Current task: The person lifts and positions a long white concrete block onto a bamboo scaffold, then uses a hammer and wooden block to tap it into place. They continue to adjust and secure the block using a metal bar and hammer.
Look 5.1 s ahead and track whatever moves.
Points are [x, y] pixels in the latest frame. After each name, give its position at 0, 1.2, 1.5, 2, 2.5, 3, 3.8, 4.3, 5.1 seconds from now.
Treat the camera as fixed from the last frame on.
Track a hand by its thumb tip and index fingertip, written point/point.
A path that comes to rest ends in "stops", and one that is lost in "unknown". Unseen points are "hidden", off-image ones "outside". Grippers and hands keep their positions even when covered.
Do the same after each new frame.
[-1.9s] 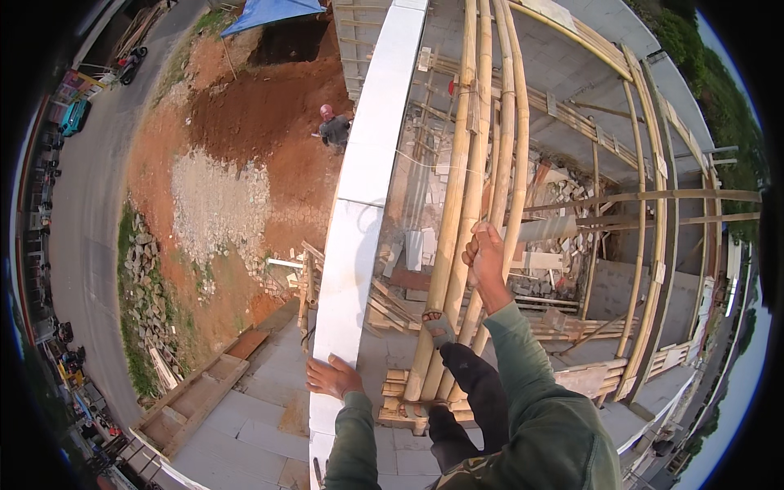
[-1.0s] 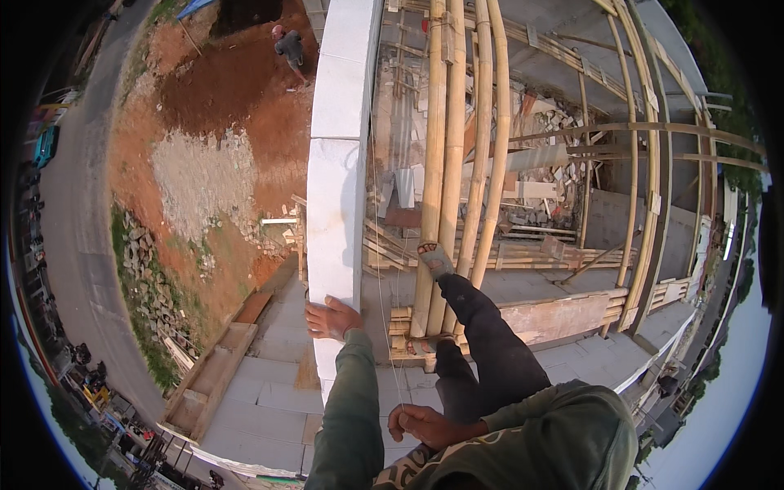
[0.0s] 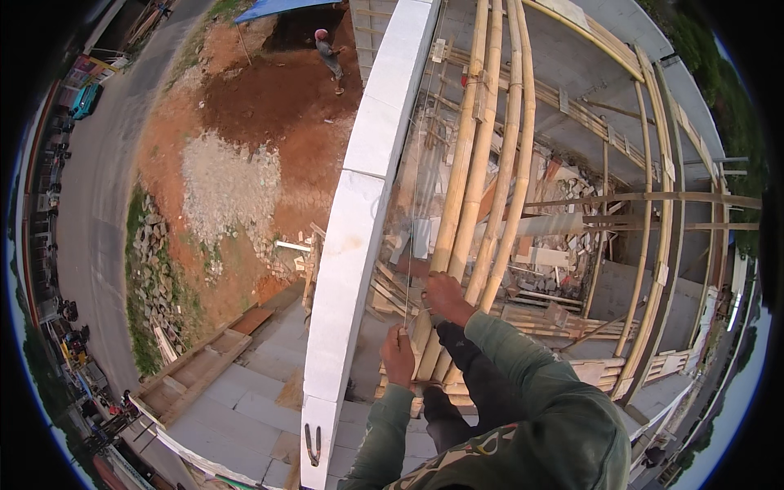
thin white string: [409, 276] [584, 161] [551, 202] hidden hidden hidden hidden hidden hidden
left hand: [404, 332]/[402, 325] [456, 296]/[454, 291] [446, 280]/[433, 270] [400, 400]/[385, 392] [400, 432]/[401, 429] [385, 457]/[385, 450] [408, 456]/[405, 449] [407, 472]/[408, 467] outside
right hand: [431, 291]/[430, 283] [593, 248]/[572, 232] [546, 232]/[531, 228] [454, 262]/[466, 252] [439, 376]/[444, 365] [439, 377]/[441, 373] [417, 376]/[427, 376] [377, 427]/[369, 415] [307, 440]/[289, 431]

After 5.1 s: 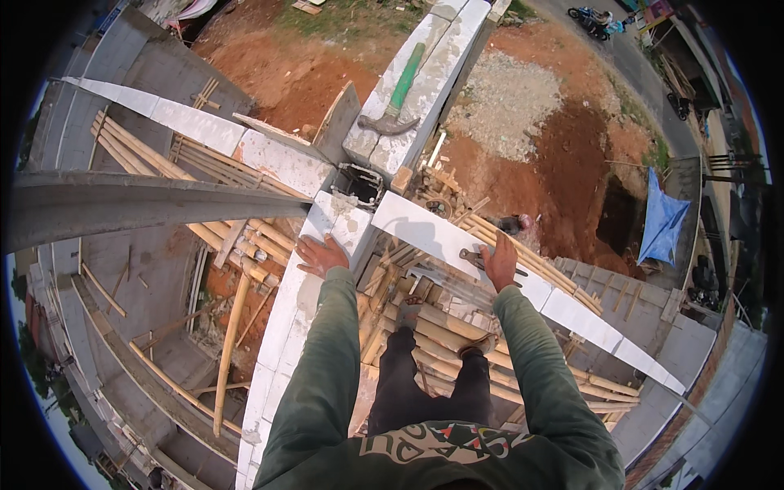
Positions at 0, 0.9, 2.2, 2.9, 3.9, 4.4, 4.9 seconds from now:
right hand: [482, 248]/[499, 232] [480, 256]/[489, 246] [390, 96]/[443, 94] [421, 107]/[432, 120] [401, 153]/[414, 145] [403, 155]/[407, 165] [419, 165]/[422, 168]

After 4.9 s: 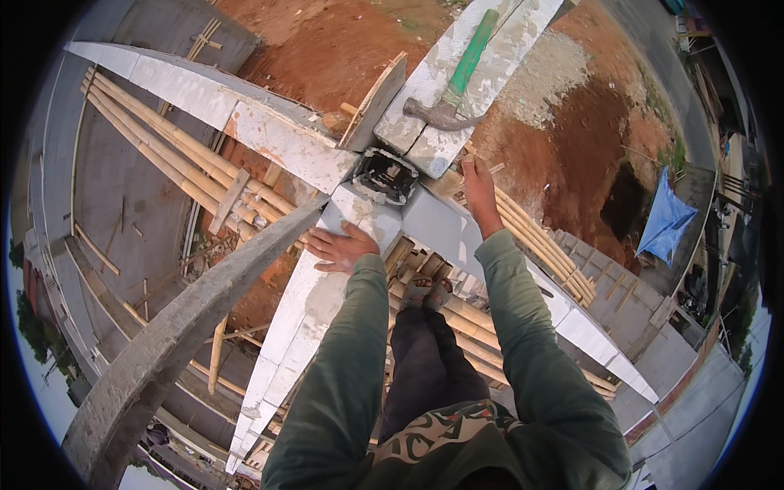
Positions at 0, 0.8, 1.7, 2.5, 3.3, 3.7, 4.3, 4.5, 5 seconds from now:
left hand: [342, 222]/[312, 230] [343, 226]/[311, 234] [337, 218]/[305, 228] [338, 212]/[306, 220] [356, 216]/[332, 205] [352, 218]/[322, 214] [338, 211]/[304, 216] stops
right hand: [463, 159]/[463, 160] [472, 250]/[494, 234] [469, 243]/[491, 231] [469, 237]/[491, 230] [473, 232]/[494, 226] [474, 230]/[497, 218] [471, 233]/[494, 224] stops

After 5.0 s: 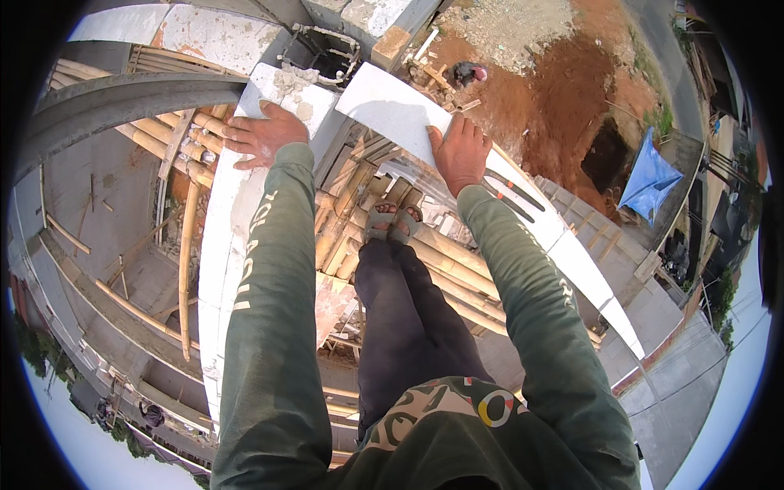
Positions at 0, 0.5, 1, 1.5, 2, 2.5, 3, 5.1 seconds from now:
green-handled claw hammer: outside outside outside outside outside outside outside [469, 305]
metal pincers: [510, 194] [510, 194] [510, 194] [510, 194] [510, 194] [510, 194] [498, 170] [474, 290]
left hand: [264, 103]/[228, 122] [261, 108]/[228, 126] [256, 111]/[226, 129] [252, 112]/[222, 130] [248, 113]/[218, 132] [247, 112]/[217, 132] [254, 113]/[223, 132] [239, 109]/[212, 130]
right hand: [430, 130]/[459, 119] [429, 136]/[456, 119] [490, 171]/[504, 166] [489, 171]/[503, 166] [487, 172]/[502, 167] [486, 172]/[501, 166] [492, 187]/[500, 165] [461, 309]/[475, 305]

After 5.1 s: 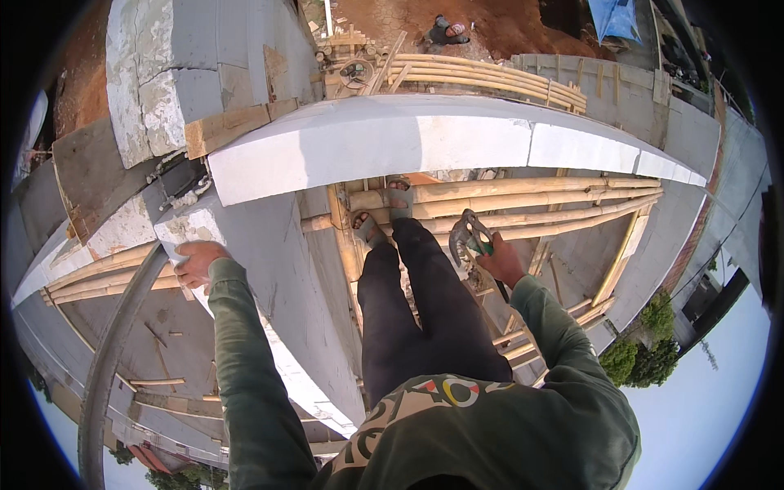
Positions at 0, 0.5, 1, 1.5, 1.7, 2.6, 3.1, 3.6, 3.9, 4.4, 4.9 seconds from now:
green-handled claw hammer: [485, 250] [480, 255] [482, 238] [481, 221] [481, 217] [465, 215] hidden hidden hidden hidden hidden
metal pincers: [479, 235] [487, 244] [487, 228] [485, 213] [486, 211] [491, 201] hidden hidden hidden hidden hidden
left hand: [178, 248]/[178, 271] [253, 240]/[227, 233] [478, 170]/[484, 157] [422, 72]/[413, 58] [446, 99]/[422, 73] [457, 154]/[438, 98] [443, 128]/[420, 80] [454, 94]/[417, 84] [437, 97]/[412, 93] [432, 97]/[414, 96] [430, 98]/[413, 97]
right hand: [479, 257]/[493, 245] [476, 258]/[487, 258] [478, 239]/[490, 237] [477, 223]/[486, 224] [478, 220]/[487, 221] [484, 206]/[498, 204] [583, 190]/[599, 182] [510, 154]/[514, 116] stops

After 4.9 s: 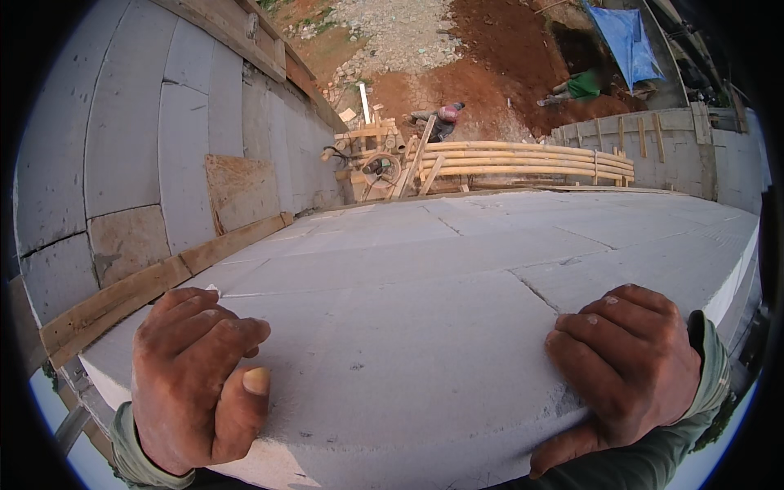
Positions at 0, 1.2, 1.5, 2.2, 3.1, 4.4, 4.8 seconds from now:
left hand: [260, 370]/[253, 339] [255, 369]/[264, 330] stops
right hand: [521, 477]/[570, 351] [535, 472]/[588, 368] [526, 467]/[572, 353] [539, 475]/[575, 342] [542, 482]/[574, 341] [539, 476]/[577, 351] [537, 474]/[577, 349]

